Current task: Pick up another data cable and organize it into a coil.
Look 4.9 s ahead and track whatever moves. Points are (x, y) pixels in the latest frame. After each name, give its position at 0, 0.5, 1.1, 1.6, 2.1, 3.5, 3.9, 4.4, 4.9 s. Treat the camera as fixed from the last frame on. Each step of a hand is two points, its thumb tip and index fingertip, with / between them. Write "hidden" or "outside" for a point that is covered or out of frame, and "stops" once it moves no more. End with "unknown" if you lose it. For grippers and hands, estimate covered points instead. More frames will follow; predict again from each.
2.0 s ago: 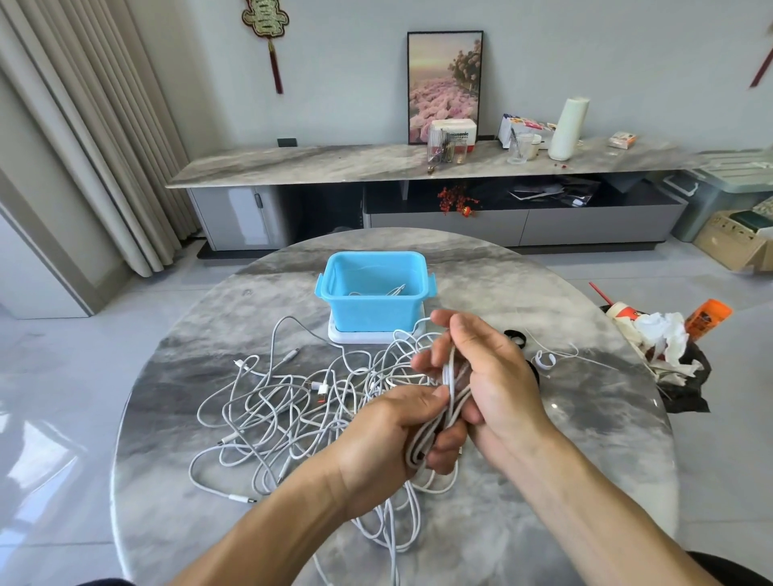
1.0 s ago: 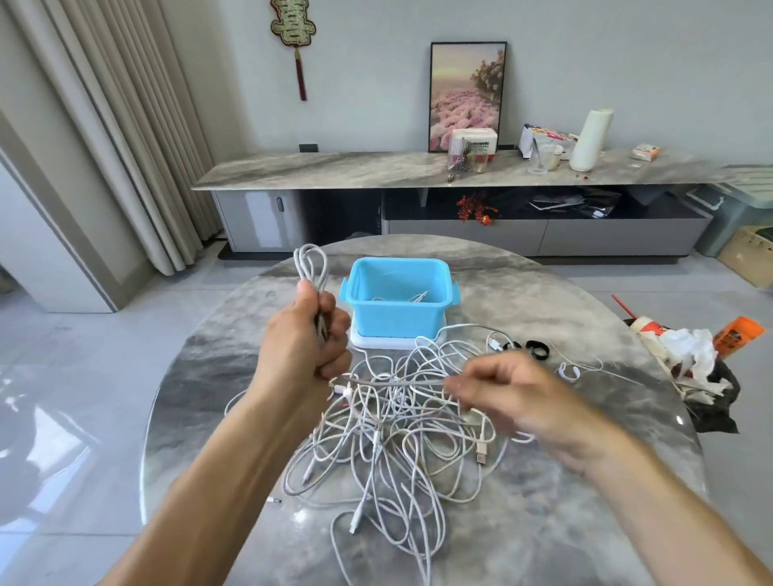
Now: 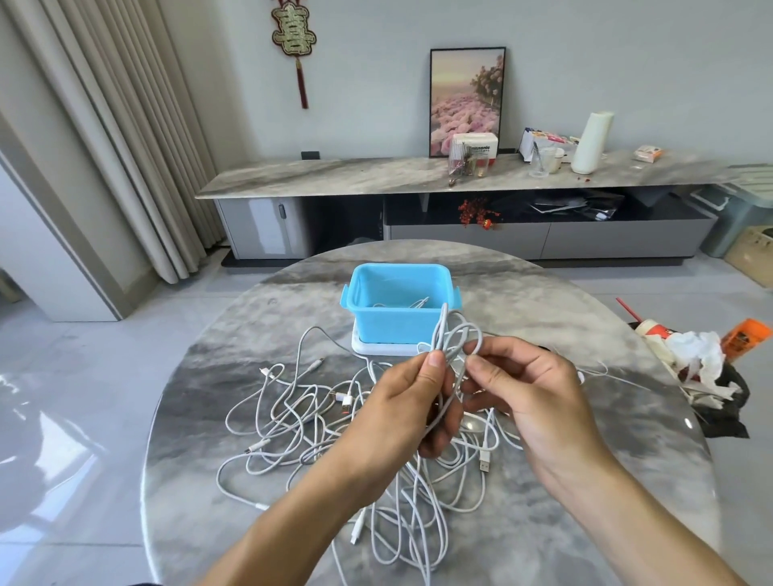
white data cable: (447, 360) (448, 372) (462, 385) (458, 382) (478, 426) (300, 305) (455, 357) (454, 368) (452, 375)
left hand: (439, 352)/(447, 394) (447, 356)/(454, 406) (462, 354)/(477, 411) (465, 359)/(444, 415) (487, 408)/(497, 442) (300, 274)/(320, 307) (451, 360)/(450, 401) (454, 361)/(464, 404) (458, 366)/(454, 416)
right hand: (464, 365)/(461, 358) (465, 360)/(473, 348) (484, 338)/(468, 362) (469, 340)/(448, 338) (510, 312)/(497, 362) (504, 383)/(509, 406) (508, 337)/(486, 342) (479, 353)/(467, 338) (465, 348)/(467, 343)

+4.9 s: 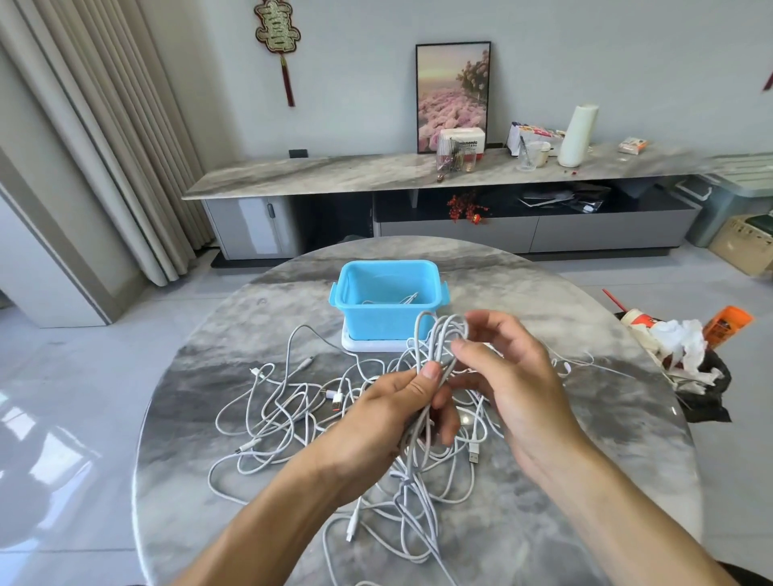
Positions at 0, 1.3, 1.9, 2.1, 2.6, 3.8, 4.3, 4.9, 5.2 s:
white data cable: (435, 369) (460, 382) (478, 413) (489, 403) (418, 323) (424, 339) (437, 362) (442, 371) (442, 383)
left hand: (440, 360)/(436, 408) (473, 386)/(468, 416) (484, 393)/(489, 430) (491, 384)/(484, 433) (408, 323)/(411, 370) (423, 341)/(435, 376) (441, 346)/(451, 399) (457, 391)/(458, 418) (460, 387)/(455, 424)
right hand: (447, 341)/(449, 336) (465, 316)/(427, 320) (488, 303)/(479, 348) (505, 299)/(501, 361) (400, 379)/(369, 402) (475, 322)/(452, 321) (459, 330)/(468, 321) (461, 343)/(432, 312) (448, 354)/(434, 335)

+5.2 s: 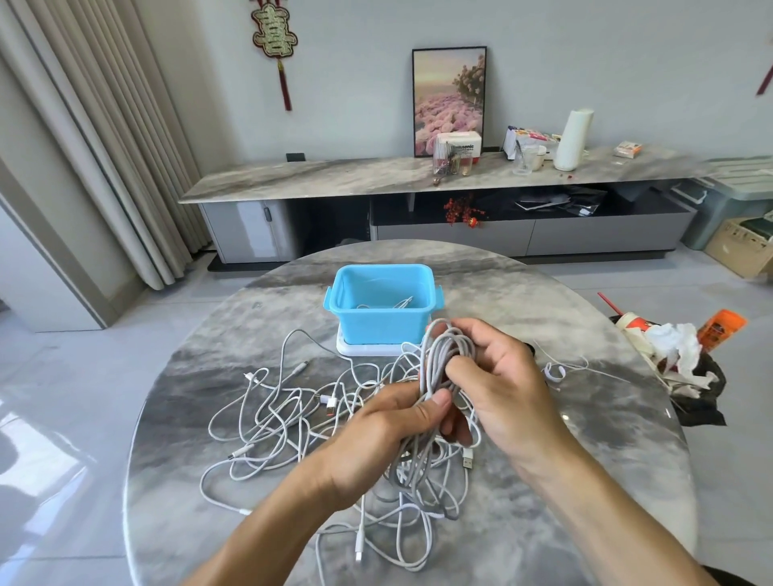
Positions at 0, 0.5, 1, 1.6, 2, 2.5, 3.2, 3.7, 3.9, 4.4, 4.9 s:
white data cable: (432, 389) (431, 391) (447, 402) (463, 418) (457, 383) (285, 323) (423, 365) (417, 374) (414, 379) (428, 395) (453, 418)
left hand: (450, 393)/(445, 430) (450, 390)/(454, 421) (458, 386)/(460, 424) (466, 390)/(479, 439) (460, 375)/(454, 426) (268, 283)/(290, 318) (441, 376)/(409, 411) (427, 366)/(449, 397) (458, 395)/(458, 393) (453, 418)/(441, 422) (488, 422)/(454, 448)
right hand: (438, 360)/(423, 341) (447, 351)/(458, 373) (449, 323)/(435, 325) (494, 311)/(474, 355) (484, 307)/(439, 342) (412, 404)/(439, 431) (493, 320)/(468, 327) (448, 340)/(435, 335) (447, 342)/(434, 331) (452, 376)/(415, 315) (451, 317)/(439, 344)

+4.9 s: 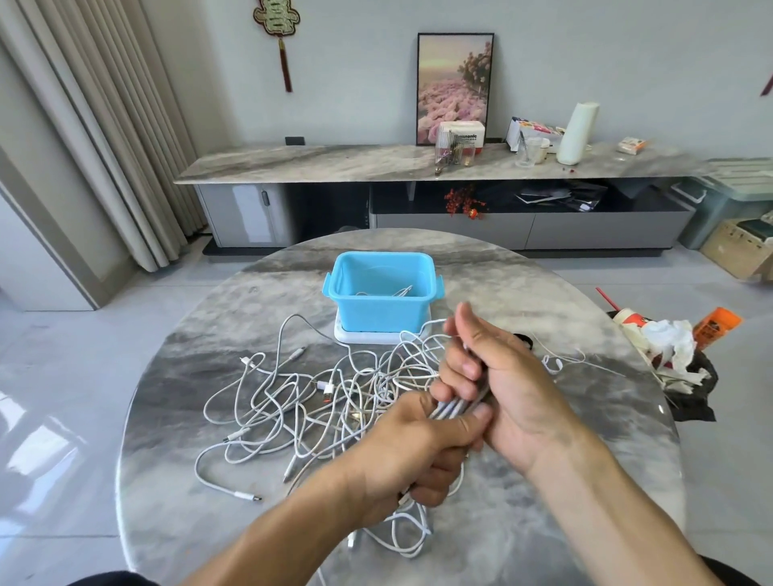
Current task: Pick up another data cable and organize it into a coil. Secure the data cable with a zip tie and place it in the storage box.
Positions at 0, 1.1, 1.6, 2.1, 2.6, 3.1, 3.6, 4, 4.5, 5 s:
white data cable: (457, 406) (483, 419) (478, 400) (422, 368) (409, 371) (396, 370) (406, 367) (413, 370) (426, 371) (405, 366)
black hook-and-loop cable tie: (533, 419) (533, 419) (533, 419) (533, 419) (511, 376) (442, 361) (440, 343) (441, 374) (444, 395) (428, 409)
left hand: (492, 411)/(457, 436) (477, 389)/(488, 439) (463, 373)/(477, 420) (412, 364)/(426, 405) (399, 370)/(413, 413) (386, 365)/(403, 407) (396, 363)/(415, 409) (408, 374)/(420, 429) (414, 405)/(426, 445) (386, 362)/(392, 432)
right hand: (458, 305)/(444, 332) (499, 292)/(518, 347) (488, 278)/(510, 334) (542, 377)/(554, 398) (508, 368)/(509, 364) (452, 380)/(437, 348) (447, 345)/(435, 356) (423, 374)/(408, 366) (427, 386)/(420, 377) (405, 400)/(388, 385)

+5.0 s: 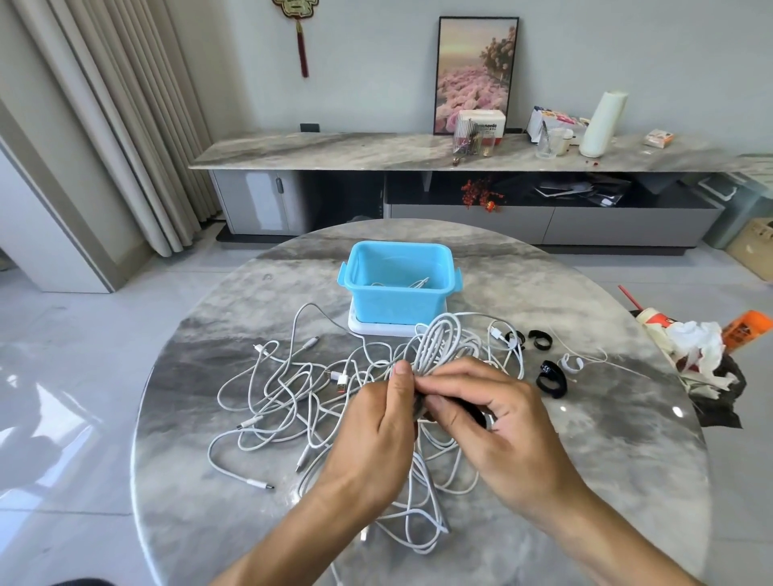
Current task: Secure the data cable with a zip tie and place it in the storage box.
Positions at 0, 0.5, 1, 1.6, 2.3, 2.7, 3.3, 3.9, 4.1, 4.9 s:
white data cable: (429, 360) (428, 355) (419, 346) (439, 361) (492, 479) (490, 471) (460, 469) (447, 458) (456, 444) (464, 440)
black hook-and-loop cable tie: (459, 407) (434, 381) (431, 377) (439, 389) (473, 438) (480, 462) (471, 456) (456, 410) (465, 420) (477, 428)
left hand: (409, 355)/(414, 427) (397, 345)/(410, 402) (389, 330)/(431, 390) (411, 355)/(416, 407) (488, 470)/(455, 486) (480, 442)/(452, 476) (469, 440)/(472, 473) (451, 426)/(447, 432) (467, 442)/(467, 426) (483, 444)/(460, 431)
right hand: (428, 396)/(410, 378) (452, 407)/(440, 396) (454, 433)/(460, 419) (460, 407)/(447, 396) (459, 419)/(466, 426) (459, 409)/(468, 417) (453, 413)/(460, 420) (448, 404)/(455, 407) (463, 390)/(467, 393) (461, 388)/(467, 392)

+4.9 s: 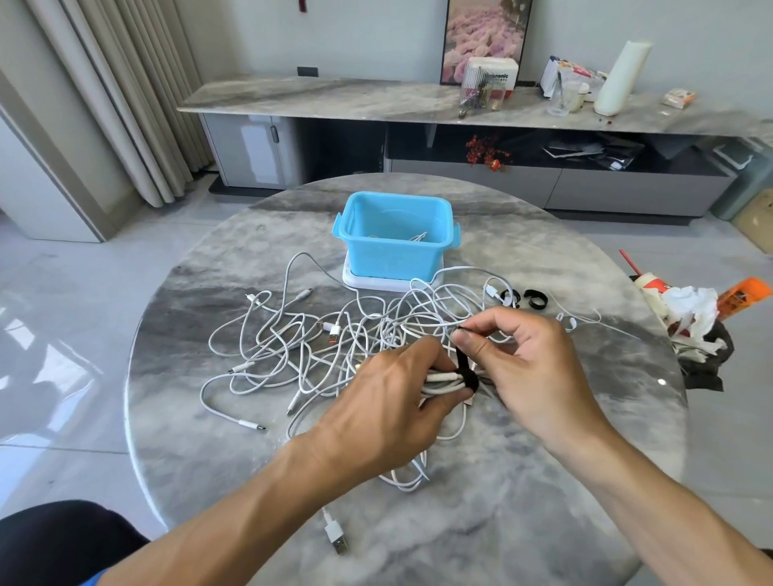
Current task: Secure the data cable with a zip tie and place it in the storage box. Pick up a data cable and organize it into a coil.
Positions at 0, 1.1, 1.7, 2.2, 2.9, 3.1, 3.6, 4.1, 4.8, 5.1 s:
white data cable: (452, 382) (430, 359) (383, 296) (408, 275) (394, 221) (387, 230) stops
black hook-and-loop cable tie: (466, 372) (455, 372) (386, 292) (407, 278) (396, 222) (398, 236) stops
white data cable: hidden hidden hidden hidden hidden hidden (415, 362) (523, 221) (483, 236) (434, 266)
left hand: (471, 388)/(448, 376) (445, 362)/(433, 380) (372, 297)/(386, 305) (398, 300)/(406, 294) (310, 256)/(339, 265) (332, 260)/(360, 274) (394, 284)/(415, 305) (430, 311)/(424, 338) (407, 306)/(380, 324) (416, 295)/(377, 325)
right hand: (453, 335)/(458, 339) (447, 352)/(440, 355) (433, 360)/(434, 361) (401, 288)/(393, 280) (413, 248)/(423, 229) (411, 322)/(419, 324) (417, 352)/(424, 374) (570, 228)/(550, 241) (518, 246)/(504, 258) (543, 293)/(553, 234)

